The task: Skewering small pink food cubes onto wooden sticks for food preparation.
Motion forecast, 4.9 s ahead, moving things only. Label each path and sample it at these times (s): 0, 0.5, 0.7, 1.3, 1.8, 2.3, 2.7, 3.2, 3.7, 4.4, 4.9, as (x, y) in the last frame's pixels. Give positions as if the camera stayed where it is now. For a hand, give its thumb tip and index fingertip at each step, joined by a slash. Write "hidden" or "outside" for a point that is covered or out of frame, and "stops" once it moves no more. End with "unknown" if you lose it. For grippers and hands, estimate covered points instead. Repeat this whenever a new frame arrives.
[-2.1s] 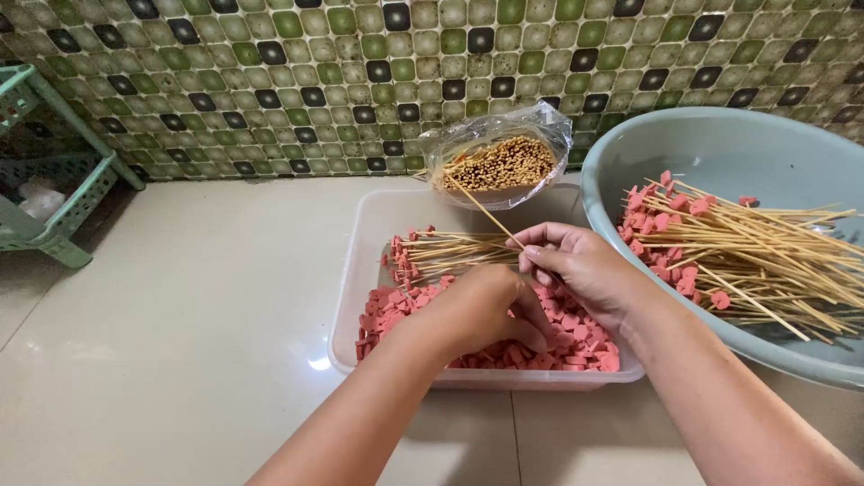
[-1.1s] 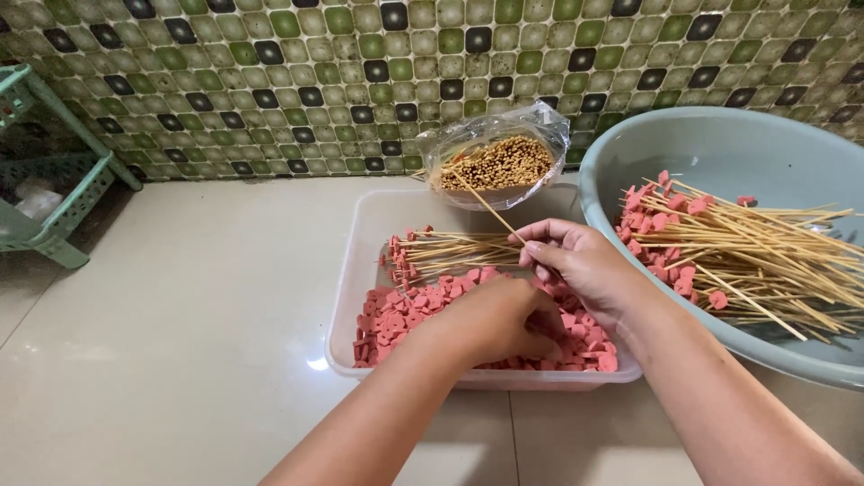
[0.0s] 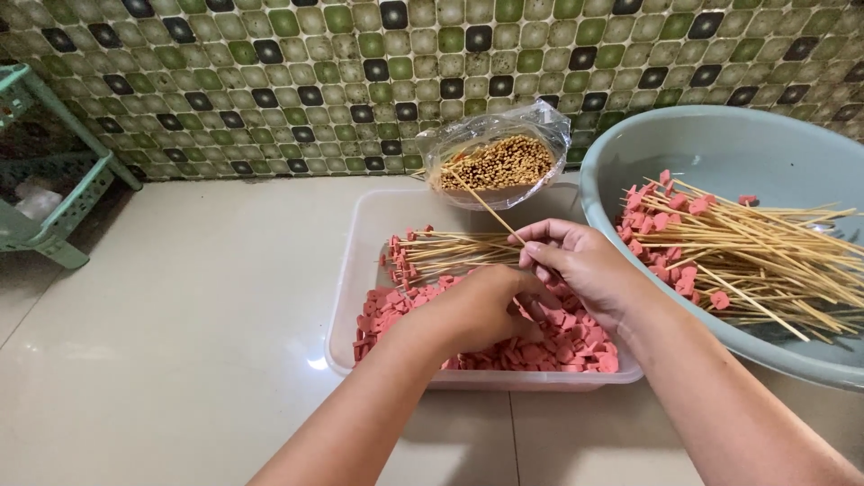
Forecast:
wooden skewer: (504, 223) (504, 222) (503, 221) (475, 243) (479, 252) (479, 254) (481, 255) (483, 253) (483, 258) hidden hidden
left hand: (536, 338)/(550, 312) (534, 329)/(556, 312) (538, 327)/(558, 306) (450, 243)/(443, 231) (412, 230)/(395, 216) (418, 235)/(406, 218) (417, 240)/(422, 228) (423, 243)/(423, 229) (448, 265)/(450, 247) (480, 186)/(470, 169) (466, 182)/(469, 186)
right hand: (531, 249)/(516, 237) (531, 248)/(517, 237) (531, 247)/(517, 236) (515, 259)/(499, 254) (515, 267)/(494, 266) (516, 267)/(498, 265) (520, 266)/(499, 266) (520, 265)/(500, 266) (518, 270)/(500, 268) (518, 269)/(500, 257) (514, 267)/(501, 260)

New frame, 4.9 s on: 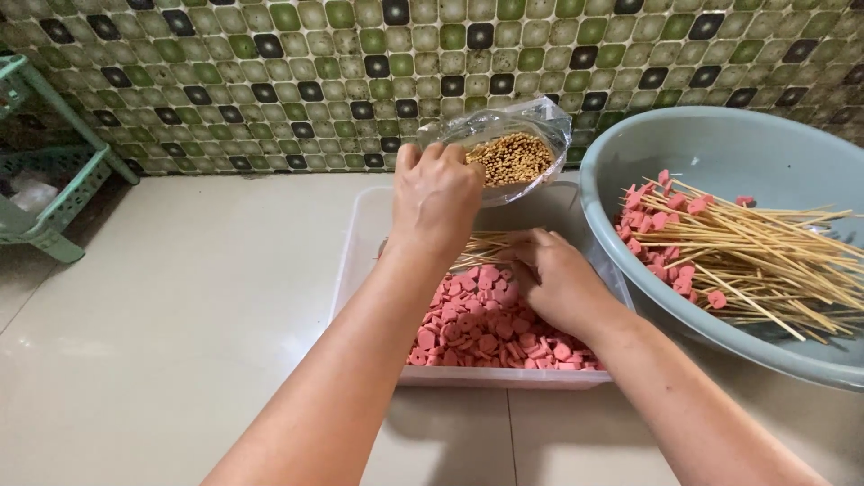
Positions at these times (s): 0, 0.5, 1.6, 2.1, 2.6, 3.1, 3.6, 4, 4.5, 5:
wooden skewer: hidden (504, 219) (506, 219) (506, 219) (508, 221) (511, 222) (514, 219) (488, 238) (471, 253) (470, 254)
pink food piece: hidden hidden hidden hidden hidden hidden hidden (448, 242) (412, 233) (409, 229)
left hand: (466, 180)/(469, 184) (544, 242)/(538, 256) (557, 365)/(557, 327) (545, 360)/(550, 335) (541, 348)/(552, 326) (550, 343)/(567, 331) (513, 284)/(533, 283) (452, 247)/(441, 226) (415, 231)/(405, 219) (412, 226)/(397, 217)
right hand: (513, 265)/(501, 258) (532, 252)/(521, 253) (528, 254)/(509, 243) (530, 252)/(511, 239) (530, 251)/(512, 242) (532, 251)/(513, 241) (535, 245)/(518, 239) (519, 258)/(499, 252) (512, 276)/(490, 263) (515, 278)/(491, 263)

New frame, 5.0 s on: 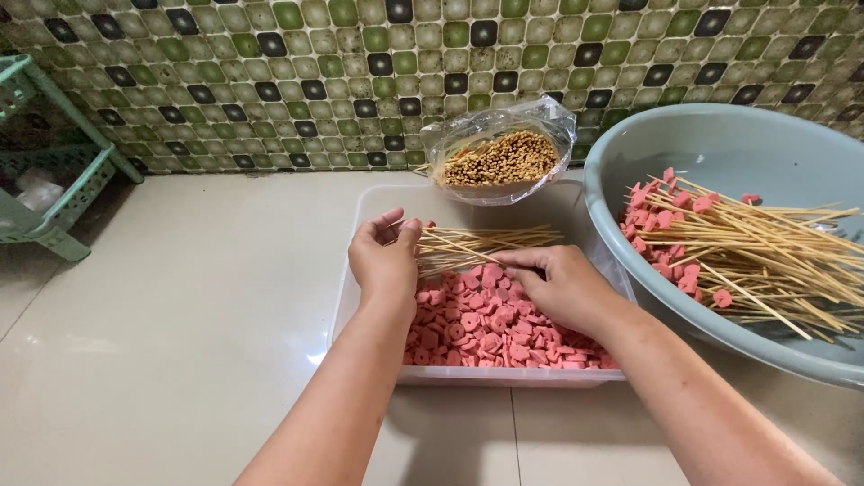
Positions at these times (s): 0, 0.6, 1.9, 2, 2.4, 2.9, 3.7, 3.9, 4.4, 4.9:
wooden skewer: (474, 252) (479, 247) (483, 254) (484, 256) (490, 266) hidden hidden hidden hidden hidden
wooden skewer: hidden hidden hidden hidden hidden hidden hidden hidden (508, 242) (498, 225)
pink food piece: (413, 227) (422, 225) (430, 232) hidden hidden hidden hidden hidden hidden hidden
left hand: (416, 223)/(401, 215) (412, 213)/(416, 216) (434, 244)/(423, 207) (447, 266)/(450, 237) (466, 271)/(474, 259) (456, 270)/(467, 227) (471, 173)/(463, 173) (495, 177)/(481, 180) (533, 281)/(535, 300) (572, 354)/(546, 300)
right hand: (519, 276)/(495, 262) (523, 270)/(495, 260) (521, 270)/(499, 260) (519, 272)/(496, 263) (514, 280)/(503, 244) (516, 270)/(507, 241) (516, 275)/(510, 268) (513, 262)/(503, 259) (522, 247)/(516, 232) (526, 248)/(511, 252)

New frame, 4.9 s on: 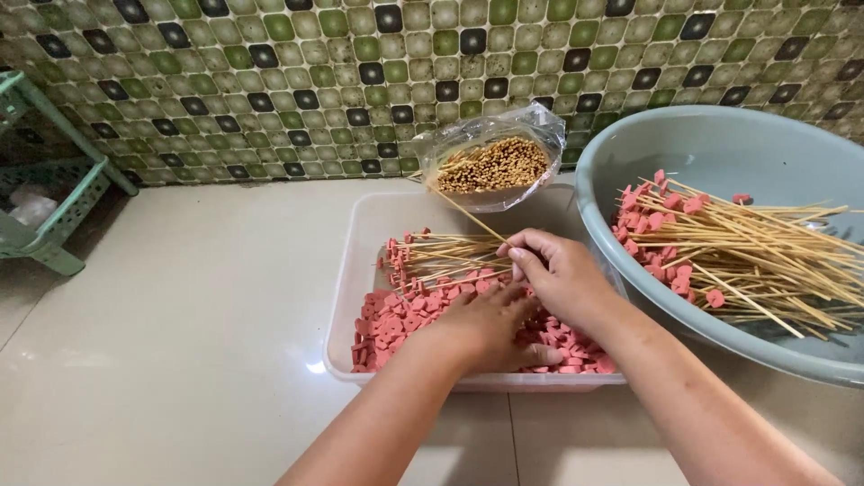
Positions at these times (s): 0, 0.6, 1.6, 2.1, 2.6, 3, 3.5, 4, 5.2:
wooden skewer: (489, 229) (487, 231) (488, 230) (480, 246) (470, 255) (470, 255) (472, 254) (472, 257) (474, 268)
left hand: (564, 357)/(538, 303) (538, 343)/(532, 327) (526, 328)/(528, 316) (457, 264)/(459, 252) (415, 244)/(411, 231) (408, 237)/(405, 229) (410, 236)/(405, 230) (416, 242)/(412, 230) (450, 268)/(450, 259)
right hand: (517, 252)/(502, 256) (517, 254)/(503, 261) (522, 254)/(504, 257) (511, 265)/(493, 256) (515, 273)/(488, 263) (517, 274)/(492, 266) (516, 273)/(494, 265) (516, 270)/(491, 262) (510, 277)/(492, 275)

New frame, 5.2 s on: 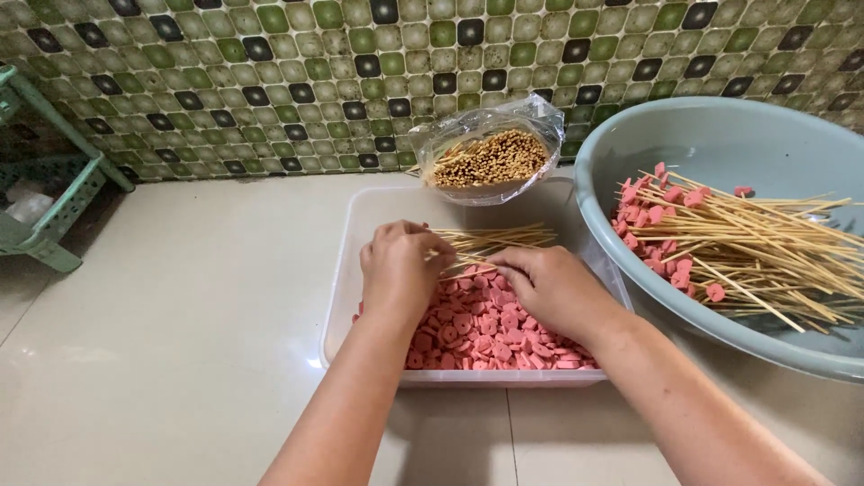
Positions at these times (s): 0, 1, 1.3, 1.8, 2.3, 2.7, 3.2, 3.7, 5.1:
wooden skewer: hidden hidden hidden hidden hidden hidden (489, 234) (493, 226) (486, 199)
left hand: (449, 262)/(449, 254) (445, 276)/(450, 244) (460, 204)/(456, 208) (455, 179)/(451, 176) (452, 168)/(458, 170) (514, 215)/(531, 213) (551, 313)/(549, 310) (547, 312)/(545, 315) (552, 354)/(551, 317)
right hand: (509, 271)/(491, 269) (513, 278)/(497, 260) (513, 277)/(503, 273) (506, 280)/(500, 275) (508, 280)/(498, 272) (527, 235)/(508, 233) (511, 261)/(500, 239) (527, 252)/(510, 256) (522, 237)/(514, 253)

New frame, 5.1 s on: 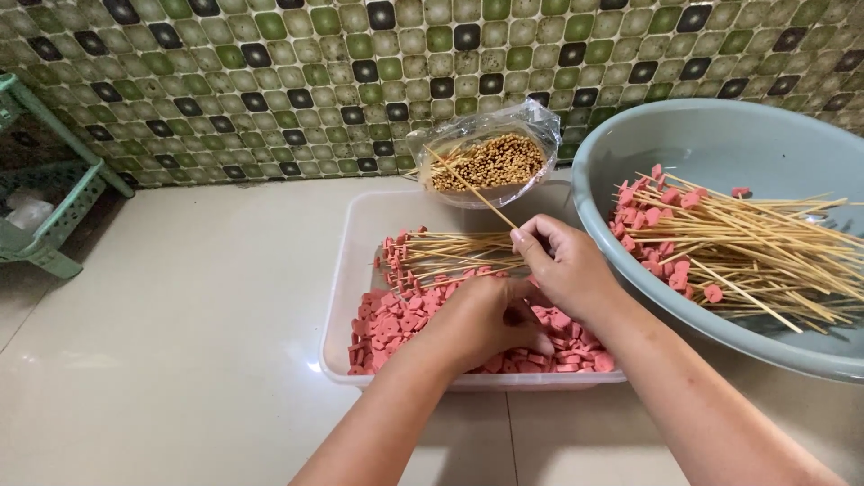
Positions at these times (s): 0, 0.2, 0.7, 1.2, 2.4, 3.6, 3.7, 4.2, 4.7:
wooden skewer: (483, 200) (485, 199) (484, 200) (482, 206) (467, 240) (463, 248) (463, 248) (466, 254) hidden
left hand: (550, 354)/(549, 317) (542, 329)/(544, 316) (543, 345)/(548, 322) (546, 349)/(552, 321) (401, 224)/(399, 208) (373, 219)/(363, 215) (377, 218)/(363, 218) (404, 214)/(377, 212) (471, 254)/(456, 247)
right hand: (519, 238)/(511, 253) (521, 236)/(512, 252) (520, 237)/(512, 253) (517, 237)/(512, 253) (507, 264)/(478, 246) (518, 279)/(484, 259) (518, 275)/(482, 255) (509, 269)/(486, 261) (525, 272)/(500, 277)

